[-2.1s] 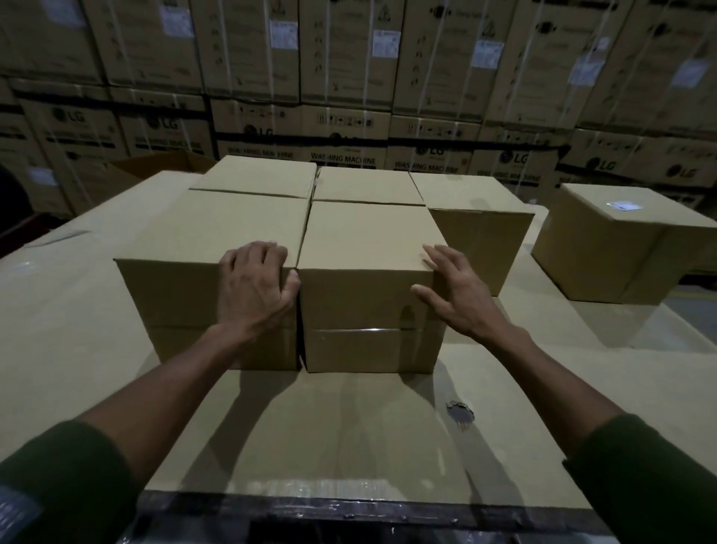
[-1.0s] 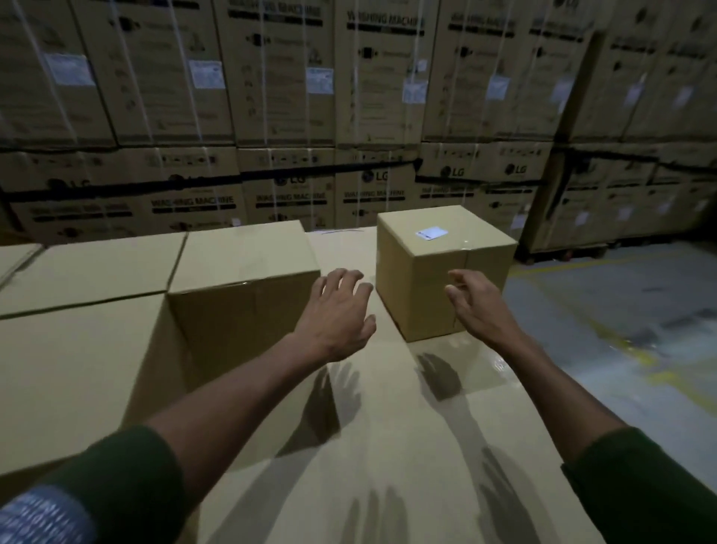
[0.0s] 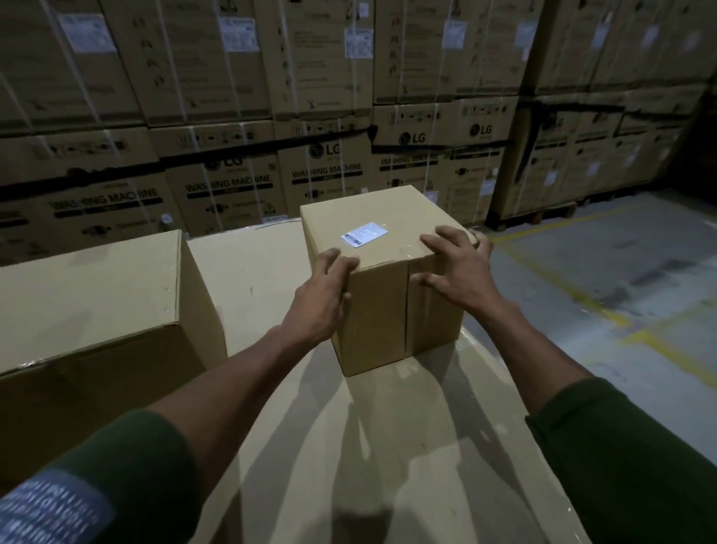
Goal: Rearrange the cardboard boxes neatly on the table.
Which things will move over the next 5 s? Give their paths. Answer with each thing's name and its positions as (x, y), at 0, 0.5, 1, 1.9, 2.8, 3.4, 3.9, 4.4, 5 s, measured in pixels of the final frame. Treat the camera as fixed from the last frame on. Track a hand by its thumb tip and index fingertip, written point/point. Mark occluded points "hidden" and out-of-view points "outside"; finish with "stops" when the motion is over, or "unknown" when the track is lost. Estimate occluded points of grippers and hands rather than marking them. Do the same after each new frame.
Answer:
small brown cardboard box: (390, 275) (389, 334) (341, 481) outside outside outside outside outside outside
left hand: (345, 293)/(355, 261) (347, 373)/(342, 326) outside outside outside outside outside unknown
right hand: (412, 276)/(425, 236) (416, 348)/(439, 296) outside/(423, 467) outside outside outside outside outside outside

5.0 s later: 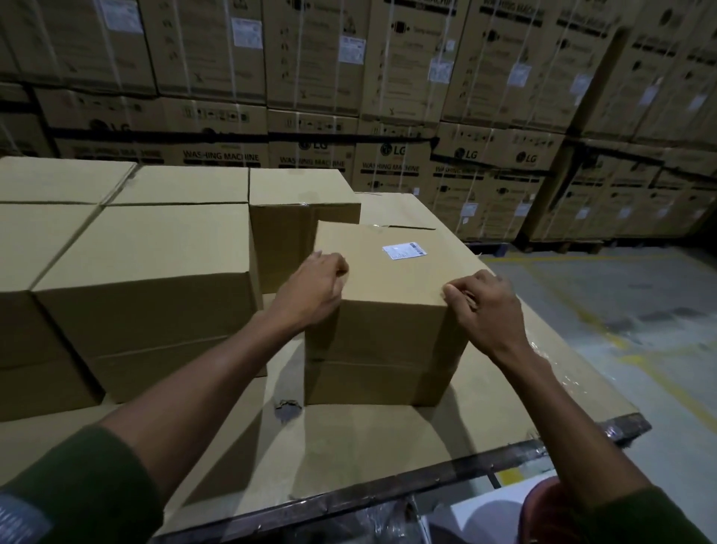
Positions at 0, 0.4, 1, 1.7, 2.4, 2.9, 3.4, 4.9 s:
small brown cardboard box: (387, 311) (368, 313) (367, 306) stops
white label sticker: (404, 250) (404, 250) (384, 245) (380, 245) (388, 242) (381, 231) (389, 235) (368, 232)
left hand: (339, 277)/(346, 270) (332, 264)/(328, 257) (328, 264)/(320, 252) (330, 264)/(322, 253) (328, 263)/(315, 267) (322, 277)/(313, 266) stops
right hand: (450, 287)/(449, 290) (432, 267)/(429, 269) (387, 258)/(385, 235) (385, 262)/(384, 240) (394, 249)/(391, 234) (384, 225)/(390, 239) (393, 230)/(401, 242) (372, 228)/(379, 240)

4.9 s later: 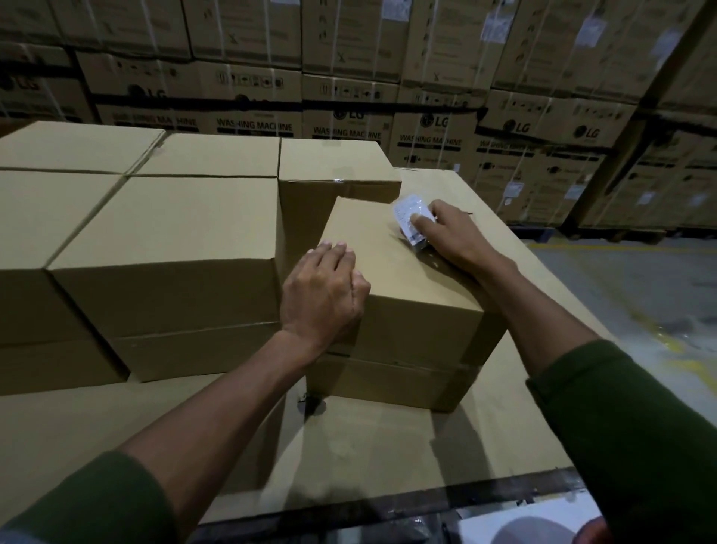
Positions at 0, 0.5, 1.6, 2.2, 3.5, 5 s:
small brown cardboard box: (401, 303) (401, 305) (408, 310) (397, 319) (397, 319) (361, 275)
white label sticker: (413, 219) (423, 219) (447, 237) outside hidden hidden
left hand: (354, 268)/(345, 256) (353, 269)/(346, 260) (362, 266)/(350, 264) (620, 492)/(614, 436) (461, 404)/(466, 382) (277, 279)/(255, 246)
right hand: (415, 213)/(422, 226) (426, 212)/(431, 224) (450, 235)/(453, 246) outside (554, 403)/(549, 399) (399, 287)/(417, 244)

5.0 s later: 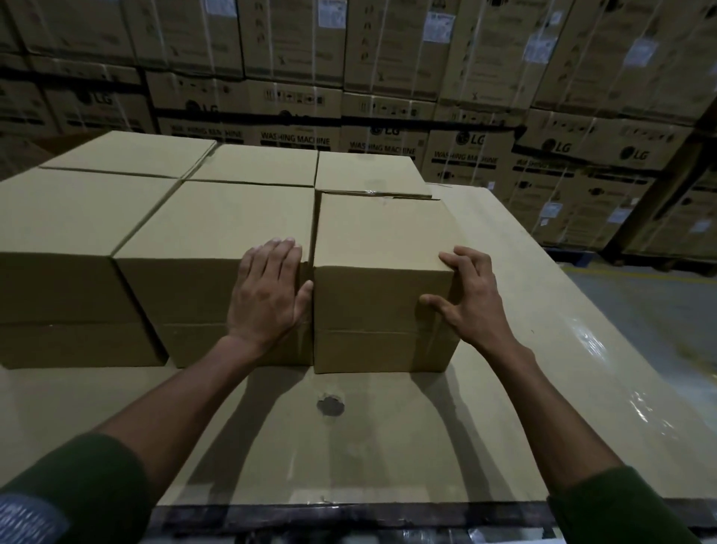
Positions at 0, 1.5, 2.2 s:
left hand: (307, 279)/(290, 247) (313, 279)/(293, 246) (322, 287)/(297, 250)
right hand: (422, 295)/(443, 254) (423, 291)/(439, 247) (426, 275)/(442, 244)

